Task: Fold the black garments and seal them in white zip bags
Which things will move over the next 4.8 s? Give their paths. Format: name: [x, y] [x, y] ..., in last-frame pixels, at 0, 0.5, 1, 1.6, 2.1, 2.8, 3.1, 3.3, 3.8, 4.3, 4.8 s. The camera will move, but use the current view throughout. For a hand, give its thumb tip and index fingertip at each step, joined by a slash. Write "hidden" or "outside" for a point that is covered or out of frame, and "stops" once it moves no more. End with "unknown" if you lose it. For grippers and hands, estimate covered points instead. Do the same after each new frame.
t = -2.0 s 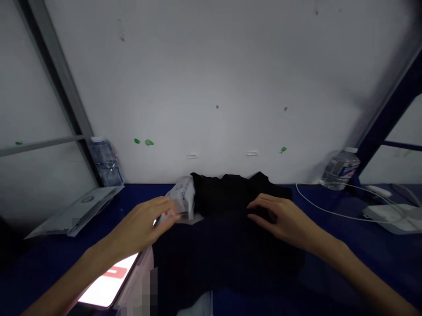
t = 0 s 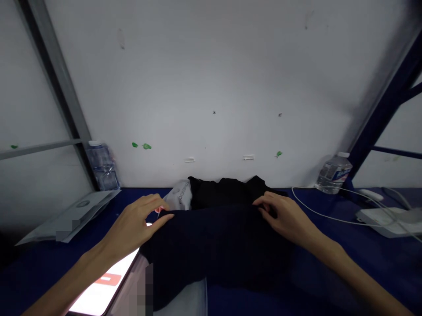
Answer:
dark navy garment: [214, 246] [215, 246] [214, 246] [213, 246] [213, 244] [213, 245] [212, 244] [212, 245] [213, 244] [215, 248] [222, 250]
left hand: [173, 213]/[168, 214] [172, 212]/[168, 213] [171, 212]/[167, 213] [171, 213]/[168, 214] [169, 209]/[164, 210] [168, 210]/[165, 210] [169, 210]/[165, 211] [169, 210]/[165, 211] [169, 210]/[165, 212] [166, 205]/[165, 208] [157, 189]/[157, 191]
right hand: [261, 208]/[254, 205] [246, 221]/[245, 214] [248, 223]/[242, 220] [248, 221]/[240, 218] [256, 211]/[254, 212] [255, 216]/[252, 218] [257, 210]/[253, 209] [259, 208]/[252, 209] [255, 211]/[254, 206] [267, 220]/[272, 221] [286, 196]/[288, 198]

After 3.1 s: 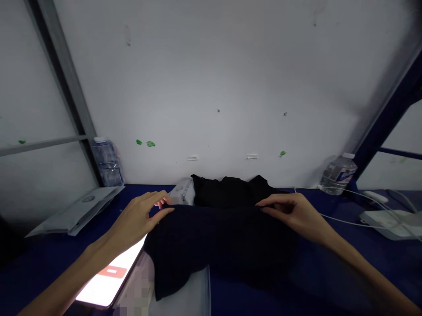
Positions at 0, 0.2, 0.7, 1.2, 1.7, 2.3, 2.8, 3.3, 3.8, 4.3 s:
dark navy garment: [216, 241] [216, 243] [217, 241] [219, 245] [228, 247] [222, 246] [224, 252] [218, 244] [213, 247] [214, 235]
left hand: [174, 208]/[169, 208] [174, 207]/[170, 208] [174, 207]/[170, 209] [171, 202]/[170, 205] [163, 185]/[163, 188] [177, 195]/[177, 195] [172, 181]/[168, 182] [163, 232]/[169, 233] [169, 261]/[172, 251] [164, 235]/[167, 236]
right hand: [261, 209]/[257, 208] [263, 207]/[256, 208] [259, 210]/[258, 205] [272, 219]/[275, 220] [292, 195]/[294, 197] [260, 203]/[261, 203] [268, 197]/[271, 196] [265, 259]/[269, 263] [234, 294]/[227, 269] [251, 235]/[244, 233]

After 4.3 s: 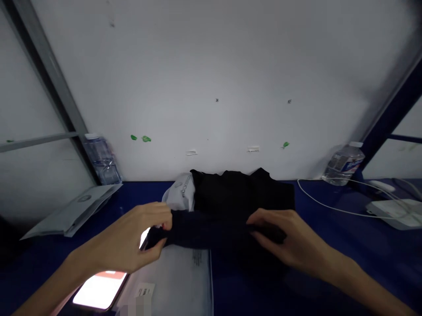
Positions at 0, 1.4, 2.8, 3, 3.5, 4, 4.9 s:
dark navy garment: [214, 233] [220, 251] [217, 255] [215, 254] [213, 255] [203, 257] [217, 242]
left hand: [160, 235]/[164, 237] [169, 230]/[166, 235] [178, 223]/[176, 224] [185, 239]/[185, 235] [189, 264]/[195, 257] [171, 235]/[171, 226] [170, 203]/[181, 189]
right hand: [254, 233]/[247, 230] [272, 217]/[286, 223] [244, 252]/[233, 239] [237, 250]/[228, 229] [231, 251]/[226, 247] [223, 277]/[207, 256] [250, 195]/[243, 207]

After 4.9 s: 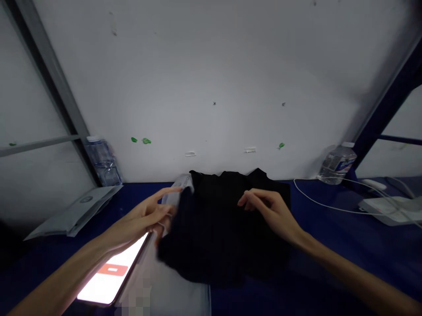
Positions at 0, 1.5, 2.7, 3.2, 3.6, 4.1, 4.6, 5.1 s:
dark navy garment: [214, 237] [218, 259] [213, 252] [215, 245] [212, 257] [212, 250] [212, 255] [211, 253]
left hand: [171, 201]/[181, 188] [192, 230]/[194, 214] [195, 286]/[204, 253] [194, 258]/[204, 234] [191, 234]/[194, 231] [190, 230]/[193, 228] [187, 224]/[189, 224] [186, 234]/[191, 230]
right hand: [245, 193]/[239, 204] [230, 234]/[239, 234] [233, 271]/[222, 247] [229, 240]/[223, 230] [229, 237]/[225, 227] [231, 243]/[223, 231] [231, 279]/[222, 231] [232, 242]/[221, 241]

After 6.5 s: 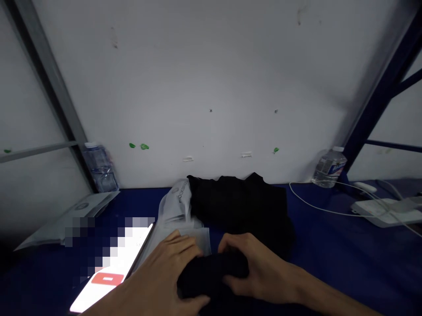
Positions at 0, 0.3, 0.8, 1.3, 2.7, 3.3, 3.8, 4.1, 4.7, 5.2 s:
dark navy garment: [212, 274] [211, 264] [220, 233] [223, 223] [224, 216] [231, 207] [230, 211] [231, 213] [235, 210] [226, 239]
translucent white zip bag: [191, 241] [191, 241] [191, 241] [175, 280] [173, 281] [174, 283] [172, 286] [171, 287] [168, 284] [172, 283]
left hand: [202, 301]/[203, 271] [197, 264]/[198, 258] [197, 268]/[218, 266] [186, 277]/[194, 274] [189, 273]/[192, 282] [186, 251]/[188, 263] [190, 253]/[191, 264] [185, 273]/[191, 277] [181, 271]/[189, 270] [182, 265]/[185, 269]
right hand: [229, 281]/[224, 265] [228, 267]/[225, 253] [228, 233]/[230, 227] [229, 223]/[232, 220] [230, 217]/[235, 216] [237, 207]/[241, 208] [235, 212]/[240, 212] [236, 214]/[240, 214] [242, 210]/[247, 210] [237, 230]/[231, 219]

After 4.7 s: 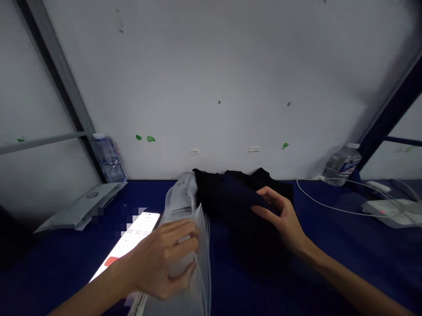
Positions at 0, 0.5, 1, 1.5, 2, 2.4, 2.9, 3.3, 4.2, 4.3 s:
dark navy garment: [244, 204] [235, 232] [224, 248] [225, 242] [222, 247] [220, 246] [222, 242] [231, 248] [228, 224] [227, 227]
translucent white zip bag: [178, 272] [182, 271] [185, 278] [193, 273] [191, 271] [194, 275] [195, 272] [199, 255] [212, 237] [216, 248]
left hand: [190, 260]/[198, 260] [190, 254]/[195, 259] [192, 245]/[198, 248] [196, 237]/[204, 242] [198, 234]/[205, 241] [202, 238]/[208, 243] [200, 234]/[207, 232] [196, 244]/[210, 230] [189, 235]/[192, 196] [193, 243]/[200, 201]
right hand: [251, 204]/[256, 204] [246, 224]/[240, 213] [235, 254]/[222, 245] [222, 251]/[223, 231] [224, 255]/[225, 240] [229, 236]/[222, 241] [224, 251]/[221, 242] [221, 281]/[221, 231] [260, 237]/[242, 243] [254, 246]/[237, 241]

